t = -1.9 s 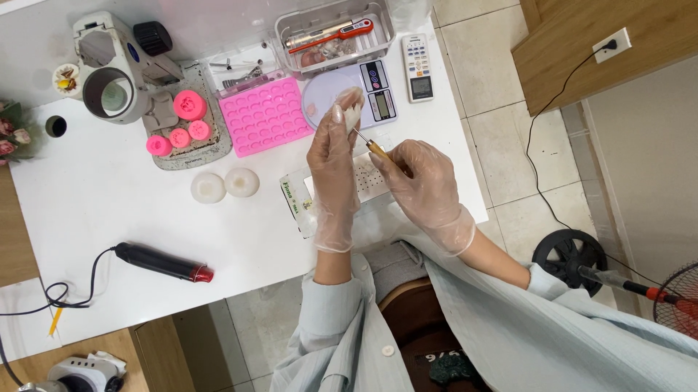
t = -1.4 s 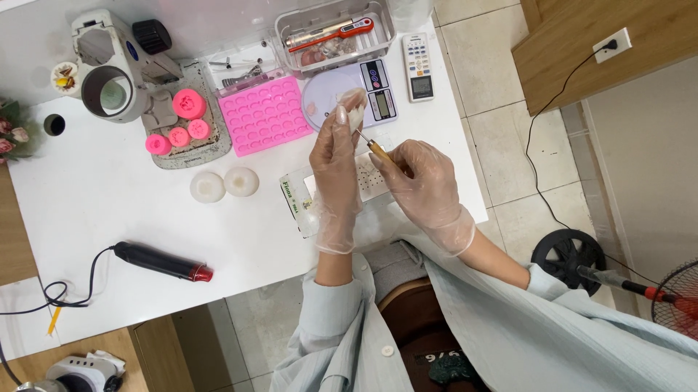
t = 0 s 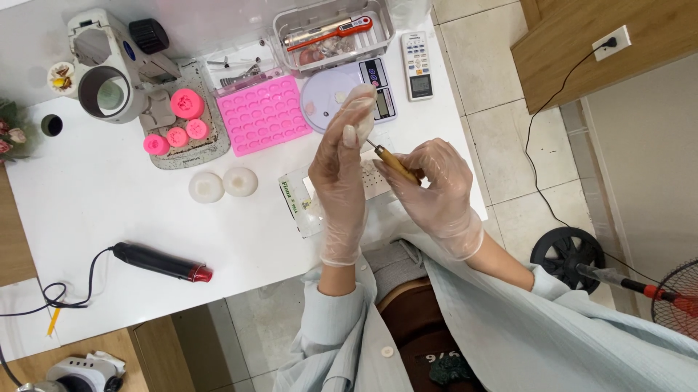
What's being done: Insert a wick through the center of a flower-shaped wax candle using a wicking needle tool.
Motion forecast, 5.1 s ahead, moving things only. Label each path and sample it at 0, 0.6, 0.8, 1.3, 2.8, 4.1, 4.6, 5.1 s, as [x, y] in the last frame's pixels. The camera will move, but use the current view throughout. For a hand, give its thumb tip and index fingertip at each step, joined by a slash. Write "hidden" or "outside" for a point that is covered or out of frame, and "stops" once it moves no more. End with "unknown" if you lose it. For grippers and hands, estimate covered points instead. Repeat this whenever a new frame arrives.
white flower-shaped wax candle: [362, 127] [351, 124] [333, 128] [300, 143] [370, 188] [347, 156] [340, 155] [338, 155]
wooden-handled wicking needle: [389, 159] [374, 153] [357, 153] [321, 161] hidden [371, 170] stops
left hand: [353, 128]/[369, 110] [332, 126]/[352, 103] [313, 129]/[331, 105] [275, 148]/[296, 123] [361, 230]/[285, 143] [364, 143]/[363, 137] [354, 143]/[350, 138] [350, 142]/[348, 136]
right hand: [376, 167]/[405, 172] [366, 162]/[395, 169] [353, 160]/[377, 167] [318, 169]/[341, 170] [351, 181]/[373, 162] [367, 180]/[378, 168] [366, 182]/[379, 172] [370, 179]/[387, 172]

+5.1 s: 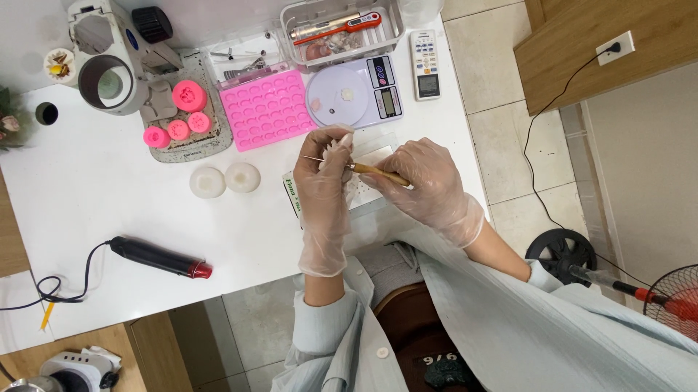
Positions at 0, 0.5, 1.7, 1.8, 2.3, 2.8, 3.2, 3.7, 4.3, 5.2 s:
white flower-shaped wax candle: [334, 154] [331, 152] [324, 149] [324, 149] [322, 150] [335, 162] [362, 165] [326, 174] [284, 157] [236, 196]
wooden-handled wicking needle: [361, 169] [362, 169] [369, 170] [369, 171] [373, 172] [428, 139] [461, 137] [452, 116] [454, 129] [373, 108]
left hand: [346, 141]/[344, 135] [343, 143]/[340, 133] [329, 140]/[331, 130] [328, 140]/[331, 130] [321, 141]/[326, 133] [360, 162]/[341, 131] [391, 169]/[368, 128] [351, 169]/[326, 131] [318, 151]/[284, 123] [210, 187]/[233, 171]
right hand: [365, 179]/[383, 173] [365, 182]/[380, 172] [369, 183]/[385, 173] [369, 182]/[386, 173] [374, 183]/[390, 175] [434, 147]/[441, 149] [468, 146]/[490, 133] [474, 117]/[470, 112] [477, 96]/[463, 117] [363, 118]/[368, 116]

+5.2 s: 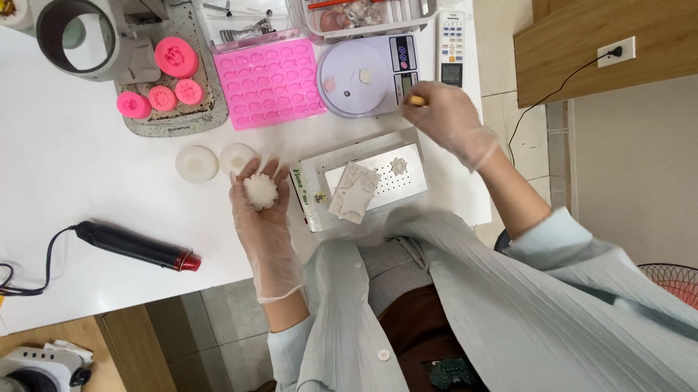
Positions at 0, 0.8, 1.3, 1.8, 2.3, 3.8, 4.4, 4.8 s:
white flower-shaped wax candle: [260, 191] [291, 157] [322, 155] [415, 141] [534, 178] [546, 190] [553, 195] [554, 196]
wooden-handled wicking needle: [414, 100] [355, 91] [433, 84] [519, 171] [592, 243] [675, 279] [657, 278] [655, 275]
white wick with metal tab: [347, 94] hidden hidden [462, 174] [515, 221] hidden hidden hidden
left hand: [232, 180]/[256, 162] [269, 150]/[288, 126] [295, 147]/[318, 125] [400, 130]/[394, 90] [547, 191]/[519, 105] [564, 216]/[537, 133] [567, 221]/[546, 137] [569, 224]/[549, 141]
right hand: [403, 111]/[406, 108] [353, 93]/[355, 85] [422, 69]/[414, 83] [465, 172]/[482, 168] [518, 239]/[542, 228] [641, 268]/[598, 269] outside/[647, 253] outside/[643, 249]

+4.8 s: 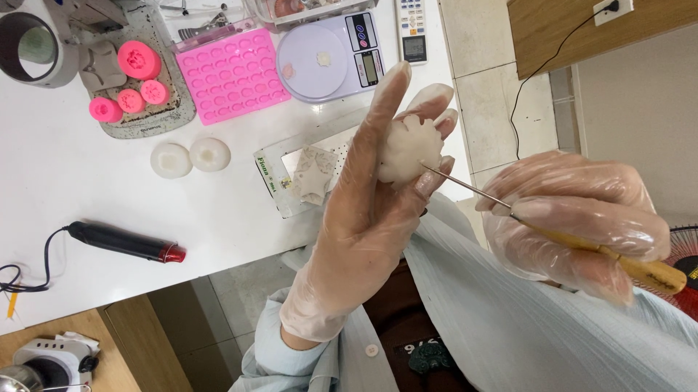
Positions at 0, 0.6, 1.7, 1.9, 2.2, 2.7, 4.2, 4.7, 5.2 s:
white flower-shaped wax candle: [409, 149] [411, 149] [411, 149] [412, 149] [414, 149] [414, 149] [408, 155] [382, 135] [401, 152]
wooden-handled wicking needle: [548, 230] [549, 228] [557, 226] [555, 226] [552, 224] [552, 226] [583, 183] [464, 236] [533, 234]
white wick with metal tab: hidden hidden [425, 208] [426, 208] [426, 209] [425, 207] [419, 204] [400, 177] [440, 172]
left hand: [429, 179]/[393, 89] [427, 179]/[396, 81] [420, 177]/[398, 91] [420, 180]/[399, 85] [421, 177]/[396, 91] [420, 177]/[397, 93] [416, 176]/[412, 93] [382, 151]/[372, 71] [405, 169]/[401, 87]
right hand: [630, 298]/[537, 203] [604, 284]/[529, 200] [622, 279]/[574, 189] [590, 262]/[537, 196] [616, 274]/[554, 198] [605, 274]/[552, 198] [553, 167]/[526, 157] [410, 206]/[407, 183] [437, 209]/[461, 196]

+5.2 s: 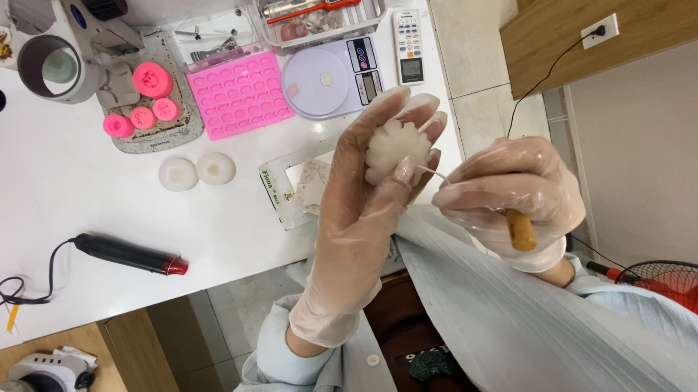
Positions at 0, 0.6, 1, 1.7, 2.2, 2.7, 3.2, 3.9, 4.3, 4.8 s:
white flower-shaped wax candle: [397, 152] [382, 172] [390, 177] [396, 173] [398, 178] [391, 173] [403, 153] [392, 152] [371, 159] [374, 173]
wooden-handled wicking needle: [518, 225] [521, 160] [498, 153] [494, 151] [510, 142] [490, 142] [523, 144] [493, 155] [498, 153] [491, 175]
white wick with metal tab: [433, 172] [484, 162] [469, 158] [470, 159] [480, 147] [468, 138] [480, 137] [458, 144] [458, 136] [451, 155]
left hand: [401, 167]/[396, 95] [405, 158]/[405, 141] [435, 170]/[428, 141] [440, 163]/[432, 141] [442, 170]/[439, 165] [433, 163]/[428, 154] [425, 183]/[369, 89] [417, 181]/[352, 88] [409, 184]/[325, 90] [411, 197]/[320, 114]
right hand: [431, 206]/[453, 192] [540, 157]/[529, 169] [516, 139]/[501, 153] [500, 140]/[478, 152] [521, 124]/[497, 139] [442, 156]/[441, 146] [447, 144]/[457, 135] [415, 151]/[425, 140] [415, 141]/[426, 140] [403, 157]/[422, 159]

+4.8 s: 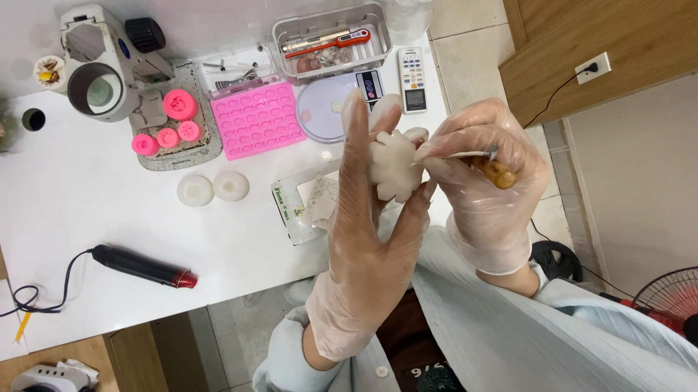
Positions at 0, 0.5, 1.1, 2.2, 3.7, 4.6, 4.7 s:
wooden-handled wicking needle: [493, 171] [495, 177] [495, 173] [483, 206] [480, 202] [482, 221] [482, 222]
white wick with metal tab: [458, 155] [457, 158] [457, 156] [442, 183] [446, 183] [446, 196] [443, 194]
left hand: [424, 189]/[351, 115] [427, 190]/[358, 116] [428, 188]/[364, 118] [435, 222]/[337, 125] [458, 213]/[361, 114] [401, 177]/[363, 113] [402, 175]/[361, 111]
right hand: [417, 158]/[433, 159] [418, 161]/[436, 160] [415, 162]/[439, 161] [408, 176]/[428, 157] [453, 226]/[429, 152] [422, 196]/[432, 162] [416, 190]/[438, 161]

